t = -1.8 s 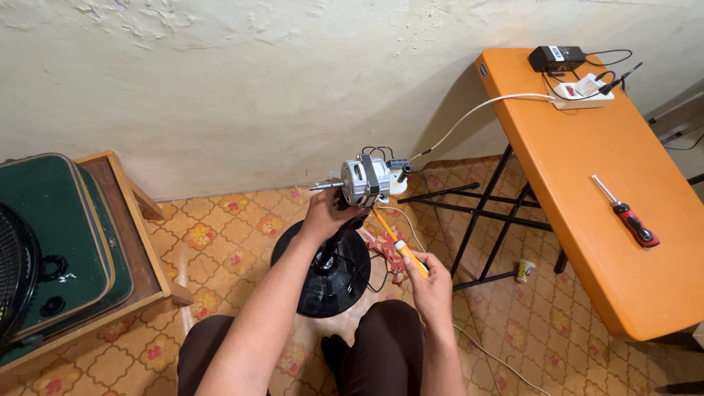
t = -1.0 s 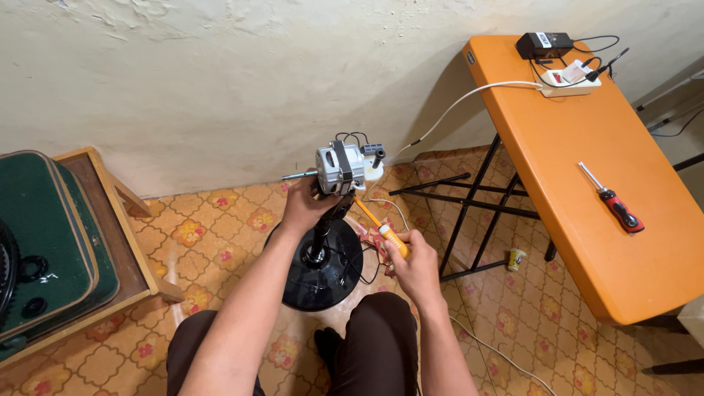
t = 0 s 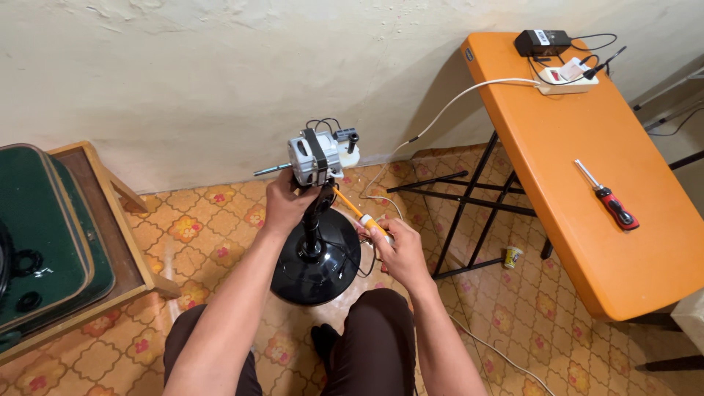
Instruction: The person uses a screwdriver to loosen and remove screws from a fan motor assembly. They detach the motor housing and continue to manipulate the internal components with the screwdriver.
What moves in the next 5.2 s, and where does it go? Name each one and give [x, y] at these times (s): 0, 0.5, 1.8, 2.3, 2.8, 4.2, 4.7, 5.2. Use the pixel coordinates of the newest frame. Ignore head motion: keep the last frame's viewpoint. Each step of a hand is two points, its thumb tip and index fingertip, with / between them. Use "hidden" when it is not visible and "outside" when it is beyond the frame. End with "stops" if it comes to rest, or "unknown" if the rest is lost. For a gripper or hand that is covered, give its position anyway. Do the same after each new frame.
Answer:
orange and white screwdriver: [367, 221] [305, 227] [240, 199] [237, 198] [245, 199] [246, 191] [252, 194] [250, 194]
black stand fan with exposed silver motor: [315, 157] [237, 161] [173, 141] stops
left hand: [319, 184]/[310, 170] [248, 191]/[234, 180] [181, 174]/[165, 159] [177, 176]/[165, 161] [183, 177]/[170, 165] stops
right hand: [373, 232]/[374, 233] [308, 235]/[316, 234] [247, 214]/[254, 203] [240, 207]/[255, 202] [254, 206]/[250, 201] [249, 190]/[259, 191] [258, 192]/[266, 204] [250, 205]/[263, 192]

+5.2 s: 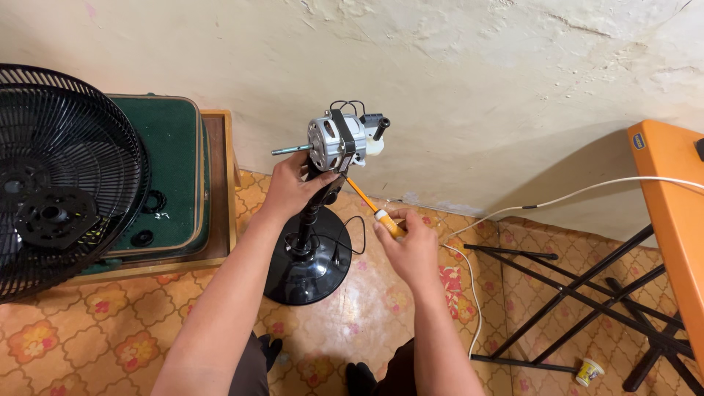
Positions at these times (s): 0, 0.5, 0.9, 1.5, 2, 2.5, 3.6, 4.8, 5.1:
orange and white screwdriver: [382, 216] [379, 211] [378, 217] [379, 215] [384, 211] [386, 209] [387, 214] [393, 219] [409, 236]
black stand fan with exposed silver motor: [336, 142] [330, 137] [334, 139] [334, 142] [332, 141] [331, 140] [346, 137] [354, 140] [367, 162]
left hand: [334, 175]/[325, 158] [330, 170]/[321, 153] [333, 171]/[326, 156] [331, 174]/[324, 157] [329, 173]/[323, 157] [329, 173]/[323, 157] [341, 168]/[330, 149] [341, 171]/[328, 150] [352, 194]/[336, 168]
right hand: [379, 227]/[394, 218] [388, 233]/[391, 224] [387, 228]/[390, 226] [378, 233]/[391, 233] [389, 228]/[396, 210] [389, 225]/[400, 214] [386, 232]/[397, 221] [399, 233]/[400, 221] [417, 249]/[417, 237]

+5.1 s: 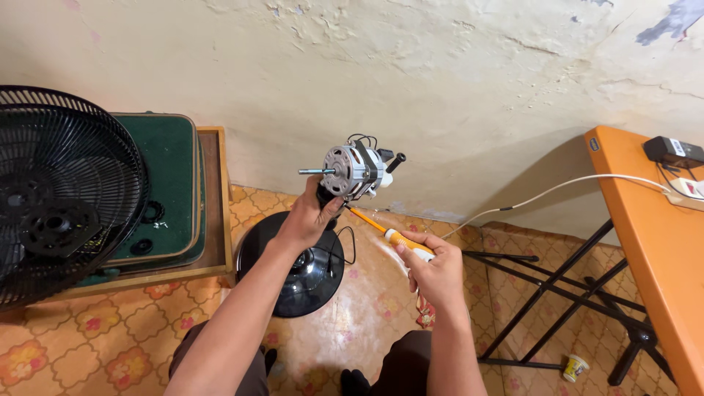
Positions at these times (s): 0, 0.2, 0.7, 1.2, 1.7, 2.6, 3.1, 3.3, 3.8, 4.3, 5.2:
orange and white screwdriver: [392, 235] [393, 246] [393, 265] [392, 270] [387, 270] [390, 269] [389, 264] [387, 266] [391, 263] [387, 265] [386, 268]
black stand fan with exposed silver motor: [353, 171] [355, 179] [357, 189] [360, 194] [358, 194] [356, 191] [353, 187] [354, 188] [352, 185] [353, 190] [351, 192]
left hand: [341, 199]/[325, 177] [343, 207]/[329, 187] [345, 217]/[333, 200] [347, 224]/[334, 199] stops
right hand: [399, 247]/[399, 236] [398, 257]/[399, 247] [401, 283]/[404, 267] [402, 279]/[403, 271] [387, 281]/[398, 272] [392, 278]/[400, 269] [391, 277]/[401, 265] [384, 283]/[399, 263] [395, 277]/[406, 267] [399, 274]/[391, 281] [401, 280]/[388, 273]

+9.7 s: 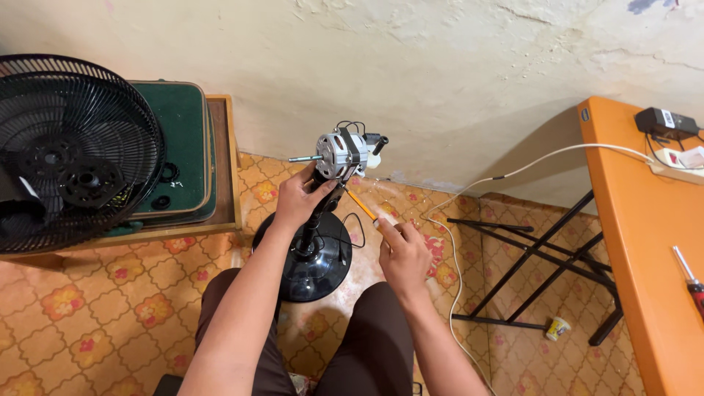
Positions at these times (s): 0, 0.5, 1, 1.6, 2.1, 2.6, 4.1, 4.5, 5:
right hand: [385, 236]/[382, 220] [381, 238]/[378, 240] [385, 231]/[388, 237] [379, 234]/[393, 224] [381, 240]/[384, 233] [384, 233]/[378, 241] [382, 235]/[395, 224] [384, 239]/[395, 229] [379, 237]/[386, 233]

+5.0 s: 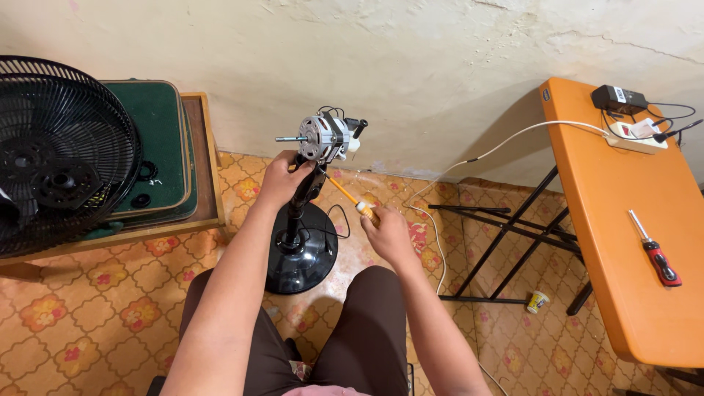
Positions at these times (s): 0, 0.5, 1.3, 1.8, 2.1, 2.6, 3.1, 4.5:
left hand: [313, 163]/[303, 157] [313, 164]/[305, 156] [313, 165]/[303, 155] [311, 164]/[301, 155] [310, 161]/[303, 155] [314, 158]/[302, 142] stops
right hand: [361, 216]/[369, 212] [360, 211]/[367, 211] [362, 222]/[357, 217] [382, 208]/[374, 198] [368, 210]/[364, 221] [368, 210]/[372, 208] [369, 212]/[374, 198] [362, 217]/[373, 204]

